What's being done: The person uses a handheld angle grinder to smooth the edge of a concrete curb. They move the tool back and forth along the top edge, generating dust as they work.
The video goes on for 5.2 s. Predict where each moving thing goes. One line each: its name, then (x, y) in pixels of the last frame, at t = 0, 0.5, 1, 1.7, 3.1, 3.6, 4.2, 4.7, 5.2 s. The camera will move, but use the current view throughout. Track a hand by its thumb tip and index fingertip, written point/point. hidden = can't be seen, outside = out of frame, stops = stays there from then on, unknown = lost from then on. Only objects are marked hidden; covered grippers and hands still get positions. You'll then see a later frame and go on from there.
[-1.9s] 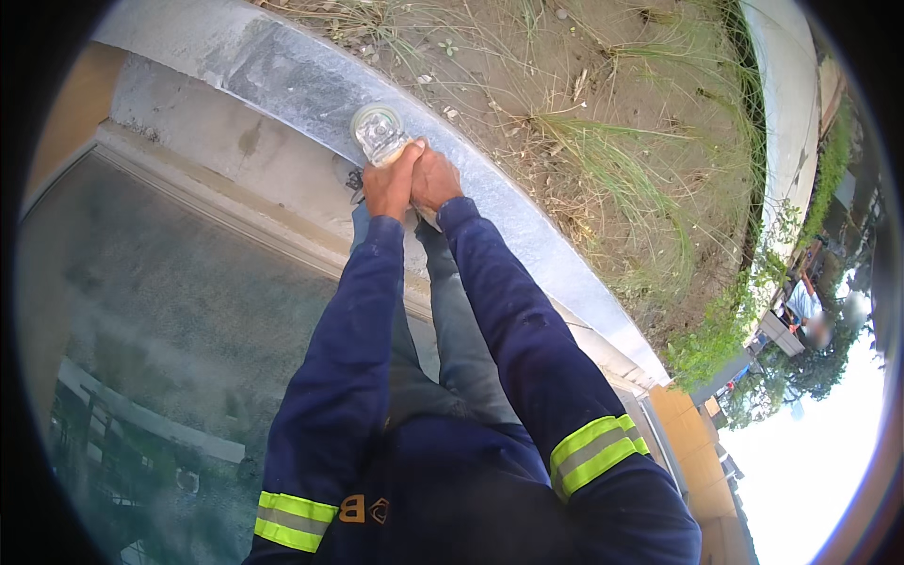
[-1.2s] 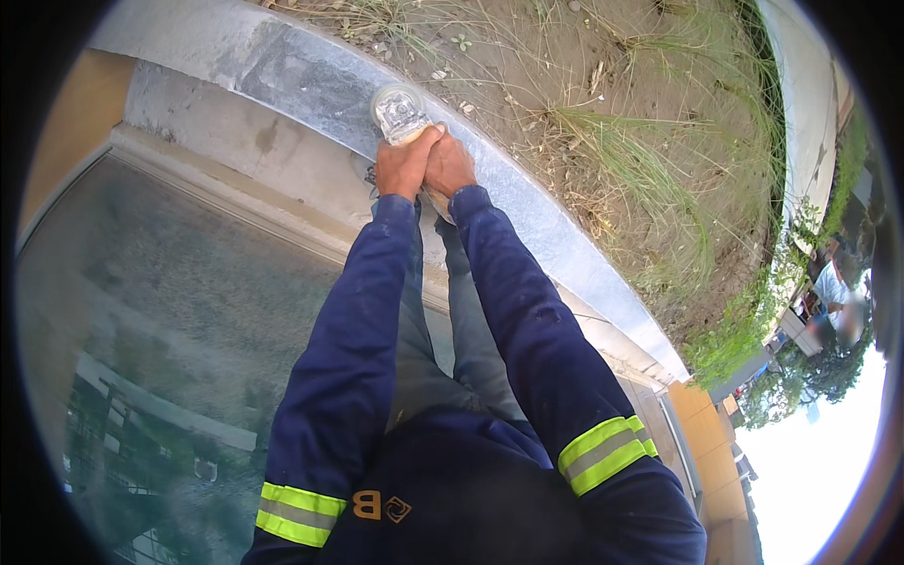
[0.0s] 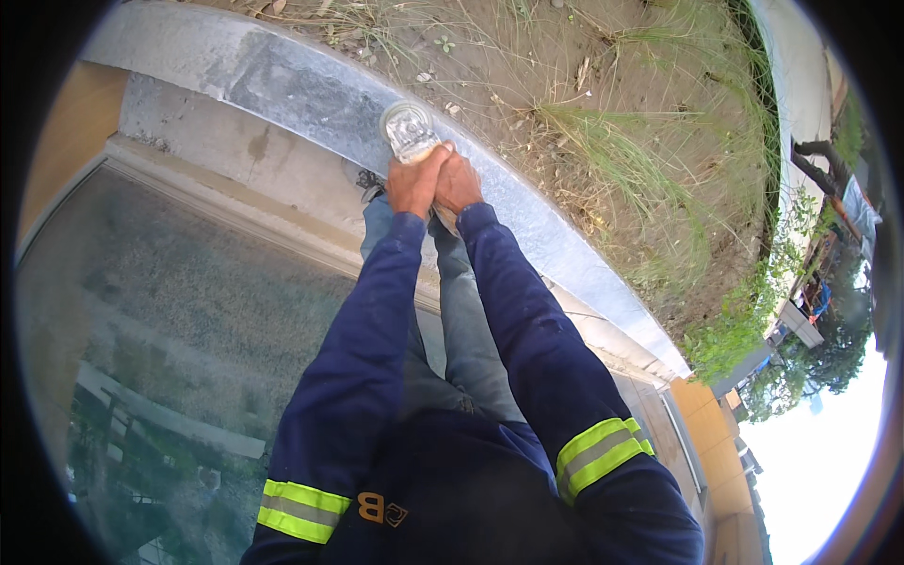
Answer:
dusty handheld angle grinder: (415, 147) (463, 173) (434, 186) (445, 186) (421, 162) (430, 173) (426, 185) (404, 163) (405, 161)
left hand: (450, 148)/(421, 160) (490, 176)/(453, 183) (460, 184)/(439, 189) (472, 187)/(442, 192) (450, 164)/(434, 167) (454, 172)/(433, 179) (452, 183)/(430, 188) (429, 159)/(413, 164) (433, 163)/(417, 168)
right hand: (426, 161)/(439, 156) (462, 190)/(480, 182) (439, 201)/(459, 187) (446, 200)/(468, 189) (425, 184)/(450, 171) (428, 191)/(454, 177) (430, 200)/(452, 188) (410, 179)/(432, 166) (410, 178)/(432, 165)

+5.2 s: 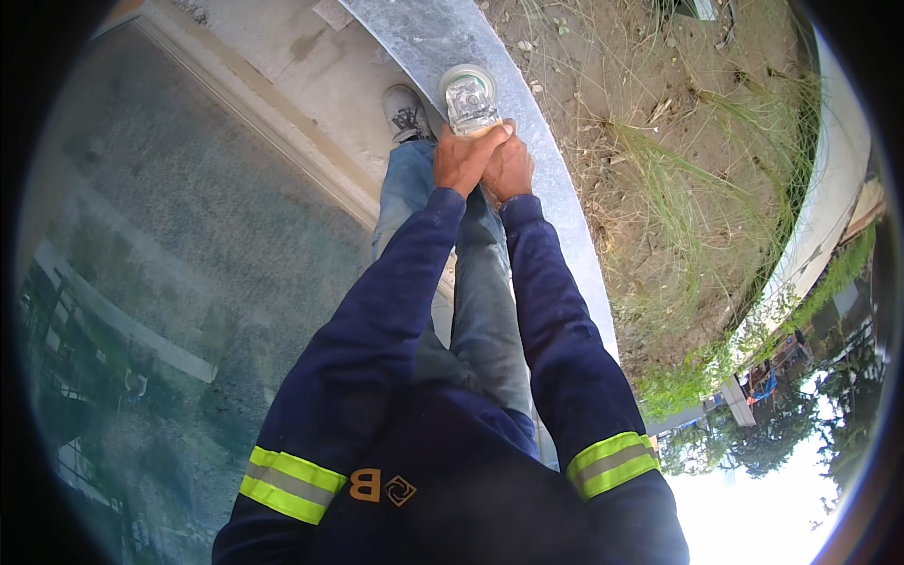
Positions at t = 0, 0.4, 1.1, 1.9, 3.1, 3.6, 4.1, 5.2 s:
dusty handheld angle grinder: (473, 119) (475, 122) (488, 137) (477, 109) (505, 127) (496, 124) (498, 117) (512, 117)
left hand: (507, 133)/(478, 130) (510, 134)/(479, 130) (519, 145)/(484, 142) (513, 126)/(478, 125) (536, 142)/(502, 135) (528, 134)/(497, 130) (524, 129)/(509, 125) (539, 130)/(503, 124)
right hand: (473, 138)/(496, 134) (474, 140)/(499, 137) (484, 154)/(508, 151) (475, 128)/(498, 124) (498, 143)/(521, 142) (489, 141)/(513, 140) (490, 133)/(516, 130) (499, 136)/(524, 131)

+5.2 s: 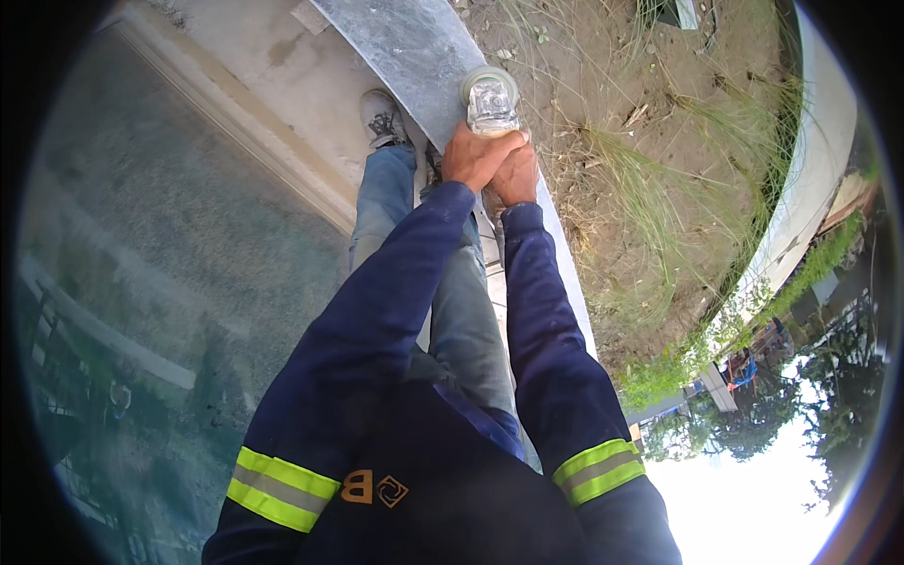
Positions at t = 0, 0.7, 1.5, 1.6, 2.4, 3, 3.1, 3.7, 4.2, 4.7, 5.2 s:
dusty handheld angle grinder: (493, 121) (491, 150) (473, 137) (471, 139) (485, 116) (492, 149) (478, 136) (466, 145) (467, 148) (465, 152) (453, 142)
left hand: (521, 136)/(484, 127) (522, 164)/(479, 157) (515, 147)/(480, 135) (511, 151)/(475, 139) (511, 129)/(483, 122) (517, 164)/(494, 152) (509, 154)/(492, 144) (501, 158)/(481, 148) (501, 162)/(480, 151) (502, 163)/(484, 155) (438, 186)/(397, 177)
right hand: (480, 140)/(505, 135) (484, 165)/(508, 162) (470, 153)/(493, 151) (469, 155)/(492, 153) (480, 135)/(498, 136) (489, 165)/(503, 165) (483, 156)/(494, 153) (477, 161)/(488, 160) (474, 166)/(490, 164) (470, 168)/(488, 167) (444, 165)/(477, 148)

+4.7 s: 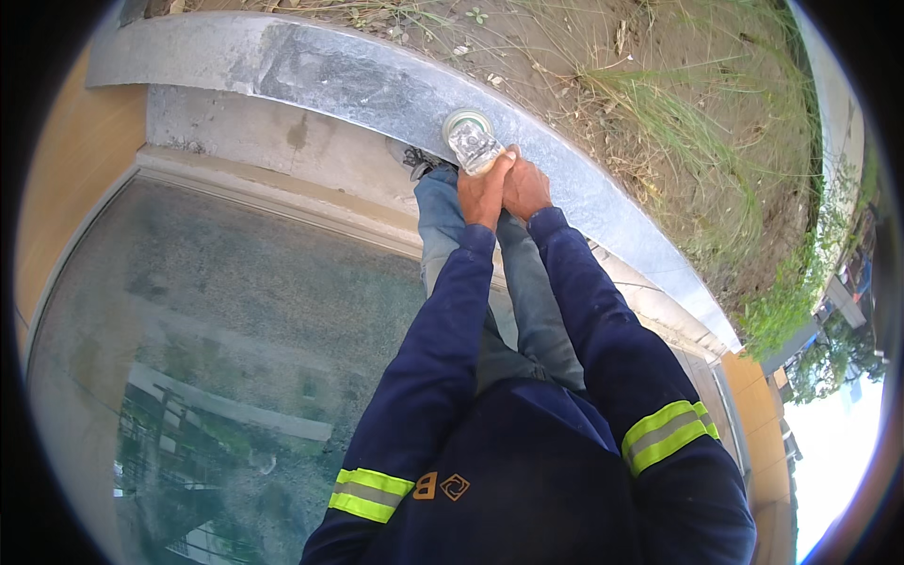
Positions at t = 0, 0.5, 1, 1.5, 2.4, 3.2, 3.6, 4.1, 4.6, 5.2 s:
dusty handheld angle grinder: (477, 155) (463, 151) (496, 129) (498, 124) (484, 141) (509, 139) (500, 122) (493, 141) (518, 149) (480, 147)
left hand: (511, 152)/(497, 150) (461, 198)/(431, 203) (469, 266)/(435, 275) (458, 263)/(433, 275) stops
right hand: (489, 168)/(508, 159) (464, 176)/(489, 147) (486, 160)/(514, 131) (488, 155)/(505, 125) (477, 173)/(490, 142) (501, 168)/(517, 141) (489, 152)/(503, 125) (490, 172)/(509, 141) (508, 177)/(525, 147) (478, 177)/(498, 144)

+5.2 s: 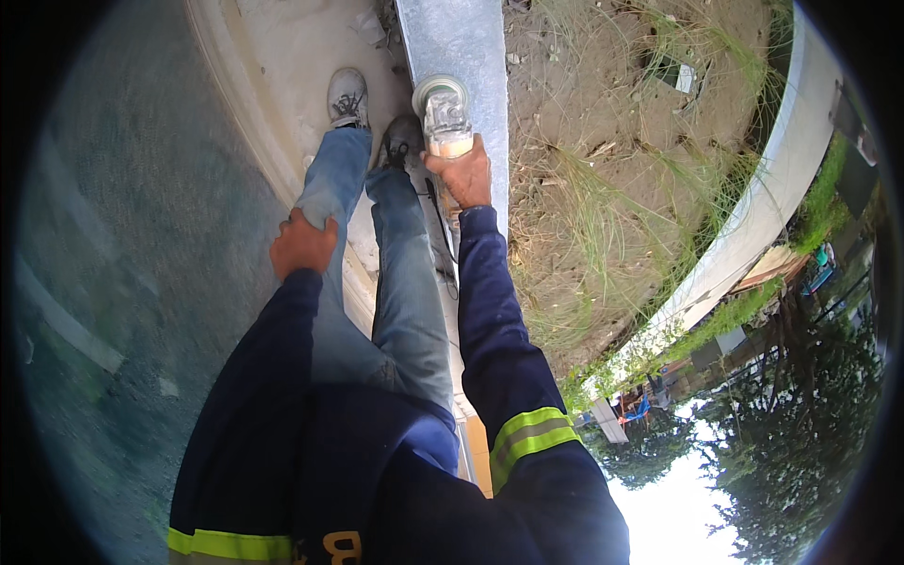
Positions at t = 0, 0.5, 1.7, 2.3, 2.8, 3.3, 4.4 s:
dusty handheld angle grinder: (448, 134) (482, 126) (453, 125) (435, 117) (453, 78) (475, 92) (473, 118)
right hand: (426, 156)/(459, 143) (450, 137)/(479, 130) (429, 141)/(463, 138) (413, 137)/(449, 131) (427, 100)/(466, 97) (447, 108)/(482, 109) (447, 132)/(480, 132)

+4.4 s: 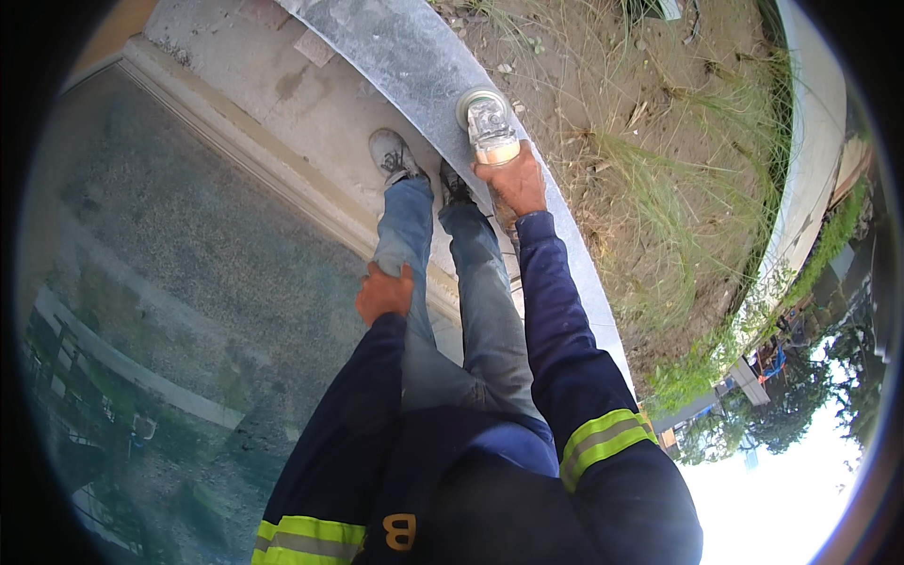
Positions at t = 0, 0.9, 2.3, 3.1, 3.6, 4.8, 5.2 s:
dusty handheld angle grinder: (494, 141) (488, 105) (487, 99) (463, 85) (498, 136) (473, 107) (450, 115)
right hand: (475, 166)/(508, 150) (466, 134)/(502, 117) (468, 129)/(502, 113) (443, 116)/(479, 96) (473, 159)/(507, 142) (449, 133)/(485, 114) (431, 142)/(468, 122)

